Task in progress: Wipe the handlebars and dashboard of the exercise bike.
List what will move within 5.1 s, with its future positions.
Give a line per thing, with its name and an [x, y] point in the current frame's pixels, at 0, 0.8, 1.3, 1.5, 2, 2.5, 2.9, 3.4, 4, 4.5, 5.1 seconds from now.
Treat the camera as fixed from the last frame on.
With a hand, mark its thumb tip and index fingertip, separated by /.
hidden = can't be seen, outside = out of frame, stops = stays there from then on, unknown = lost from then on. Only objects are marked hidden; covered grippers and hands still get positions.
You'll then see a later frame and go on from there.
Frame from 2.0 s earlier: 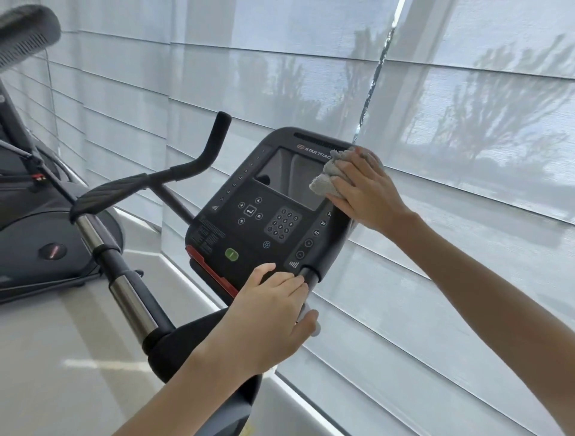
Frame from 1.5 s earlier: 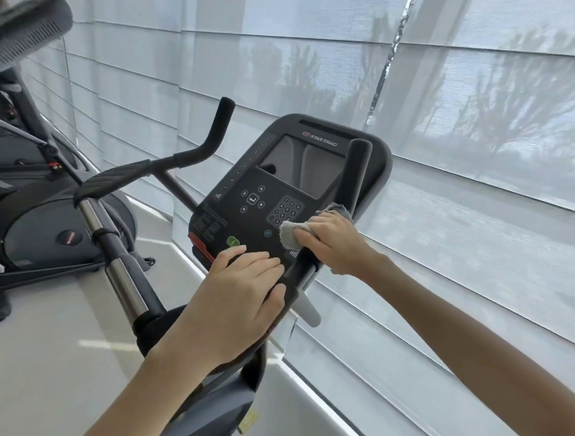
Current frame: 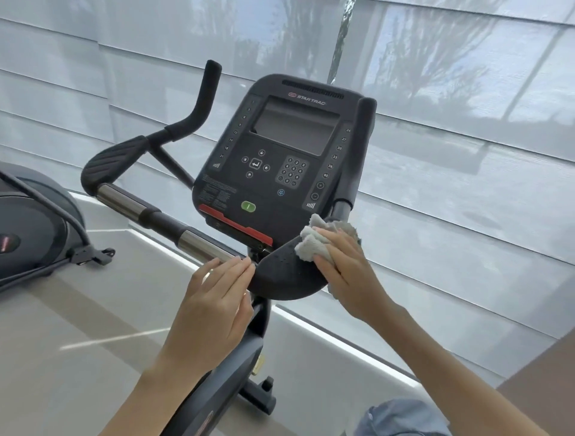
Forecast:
gray cleaning cloth: [322, 237] [325, 236] [326, 205] [305, 223] [283, 240] [338, 257] [298, 241] [324, 249] [284, 266] [352, 248] [311, 265]
left hand: [252, 285]/[253, 271] [242, 288]/[251, 268] [244, 281]/[253, 269] [242, 281]/[252, 270] [237, 286]/[247, 272] [242, 288]/[247, 276] [239, 290]/[246, 275] [242, 290]/[248, 274] [223, 296]/[240, 263] [240, 305]/[249, 273] [231, 314]/[248, 272]
right hand: [316, 251]/[304, 241] [304, 255]/[291, 243] [315, 195]/[321, 215] [297, 214]/[317, 233] [265, 241]/[274, 260] [341, 231]/[357, 259] [283, 257]/[277, 243] [319, 225]/[315, 218] [263, 288]/[255, 268] [345, 240]/[339, 226] [291, 278]/[294, 264]

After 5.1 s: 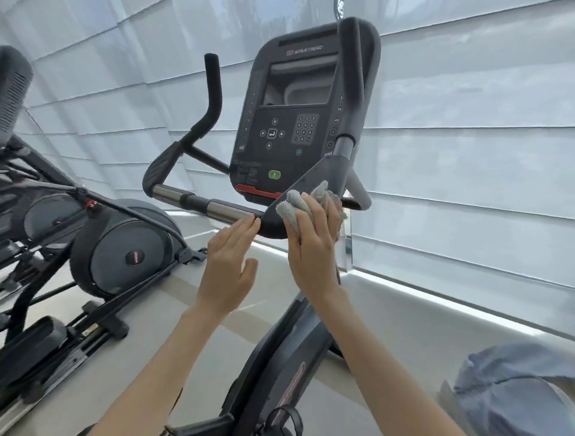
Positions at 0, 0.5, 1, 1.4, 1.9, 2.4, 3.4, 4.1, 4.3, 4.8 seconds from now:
gray cleaning cloth: [307, 203] [327, 212] [328, 183] [294, 215] [217, 212] [270, 201] [218, 206] [232, 213] [207, 203] [226, 209]
left hand: [248, 257]/[256, 221] [238, 258]/[255, 222] [238, 258]/[256, 226] [214, 251]/[224, 218] [203, 242]/[199, 210] [199, 236]/[202, 209] [195, 233]/[200, 208] [195, 232]/[200, 208] [197, 229]/[199, 207] [195, 225]/[199, 206]
right hand: [291, 218]/[291, 206] [320, 210]/[316, 203] [327, 177]/[329, 165] [272, 216]/[289, 205] [211, 184]/[238, 171] [238, 208]/[264, 214] [211, 224]/[213, 205] [228, 230]/[226, 222] [206, 221]/[196, 198] [228, 227]/[220, 201]

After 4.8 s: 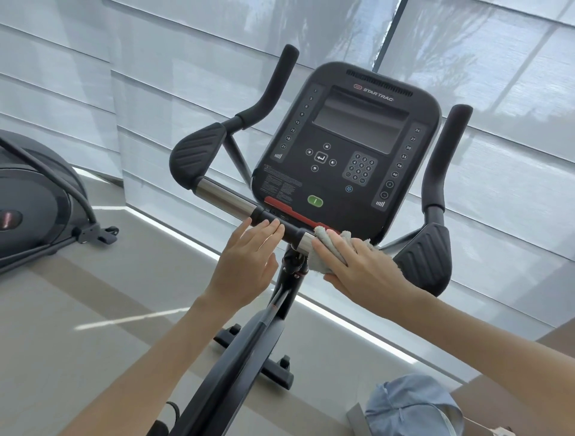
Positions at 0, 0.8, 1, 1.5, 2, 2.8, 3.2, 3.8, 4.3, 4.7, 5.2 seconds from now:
gray cleaning cloth: [329, 247] [268, 218] [292, 232] [348, 260] [319, 245] [311, 242] [344, 258] [401, 248] [352, 256] [287, 221] [296, 232]
left hand: [274, 252]/[279, 229] [240, 260]/[245, 230] [249, 268]/[253, 233] [273, 268]/[281, 229] [267, 268]/[279, 230] [266, 269]/[279, 228] [262, 268]/[279, 227] [263, 275]/[279, 230] [254, 277]/[266, 236] [224, 280]/[232, 237] [246, 278]/[257, 236]
right hand: [327, 268]/[322, 235] [258, 222]/[261, 201] [276, 224]/[275, 217] [348, 283]/[329, 269] [312, 260]/[312, 229] [292, 250]/[300, 230] [348, 273]/[336, 246] [392, 259]/[392, 250] [332, 268]/[341, 247] [260, 225]/[274, 212] [283, 244]/[288, 216]

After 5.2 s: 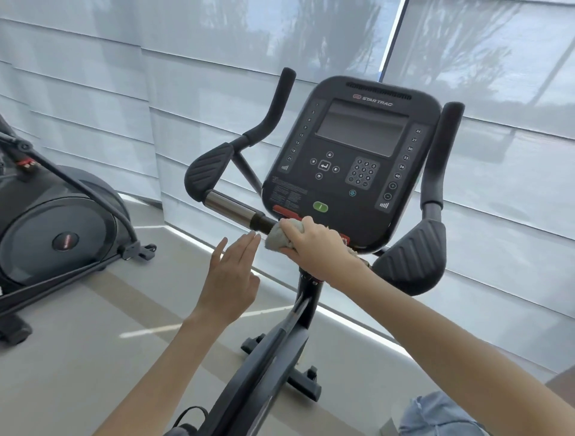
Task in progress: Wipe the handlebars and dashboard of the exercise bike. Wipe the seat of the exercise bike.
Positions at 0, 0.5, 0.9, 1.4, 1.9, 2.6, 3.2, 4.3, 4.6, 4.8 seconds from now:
gray cleaning cloth: [292, 234] [384, 251] [393, 240] [338, 247] [335, 253] [329, 376] outside outside outside [173, 425]
left hand: [248, 277]/[256, 239] [284, 277]/[292, 236] [283, 279]/[293, 237] [270, 273]/[281, 236] [264, 274]/[276, 233] [234, 365]/[249, 312] outside outside outside outside
right hand: [280, 244]/[284, 219] [411, 264]/[381, 247] [383, 244]/[390, 249] [305, 259]/[309, 229] [321, 270]/[301, 245] [323, 391]/[327, 355] outside outside outside [159, 428]/[182, 405]

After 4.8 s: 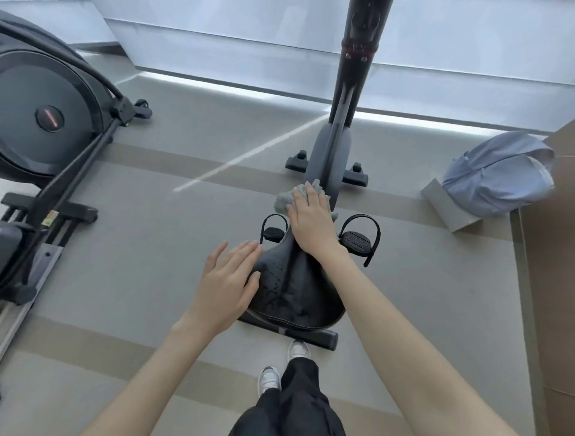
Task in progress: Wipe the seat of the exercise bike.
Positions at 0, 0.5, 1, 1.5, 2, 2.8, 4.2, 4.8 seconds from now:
gray cleaning cloth: [301, 201] [313, 275] [292, 202] [313, 265] [305, 200] [312, 241] [299, 234] [282, 242]
left hand: [256, 269]/[258, 249] [268, 280]/[273, 261] [246, 258]/[255, 240] [269, 262]/[277, 248] [271, 270]/[276, 256] [278, 273]/[285, 259] [236, 296]/[244, 281] [231, 314]/[245, 295]
right hand: [292, 205]/[299, 187] [305, 293]/[308, 264] [296, 198]/[298, 205] [307, 282]/[313, 252] [301, 204]/[309, 190] [307, 253]/[322, 228] [278, 252]/[280, 230] [257, 259]/[255, 243]

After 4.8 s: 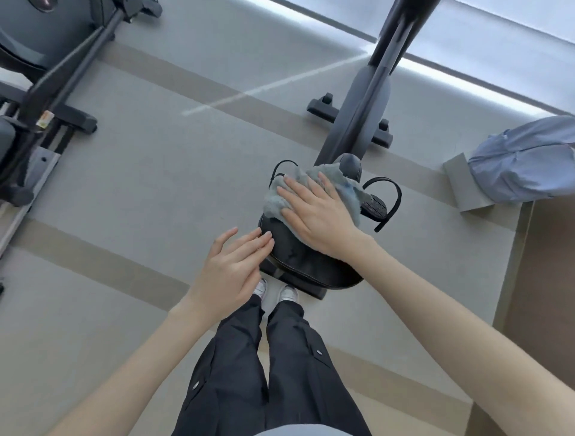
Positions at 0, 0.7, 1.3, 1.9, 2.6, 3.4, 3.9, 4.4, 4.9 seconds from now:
gray cleaning cloth: [314, 193] [331, 243] [305, 211] [323, 208] [334, 231] [344, 228] [342, 165] [351, 225] [344, 271]
left hand: [254, 259]/[269, 241] [256, 273]/[269, 254] [255, 272]/[265, 252] [261, 271]/[277, 250] [265, 263]/[277, 245] [309, 247]/[315, 229] [309, 245]/[312, 231] [310, 243]/[310, 234] [297, 243]/[308, 236]
right hand: [286, 207]/[284, 189] [321, 274]/[309, 246] [273, 240]/[269, 222] [294, 221]/[289, 199] [321, 242]/[324, 215] [338, 238]/[352, 208] [336, 154]/[343, 136] [350, 228]/[354, 203] [334, 268]/[357, 265]

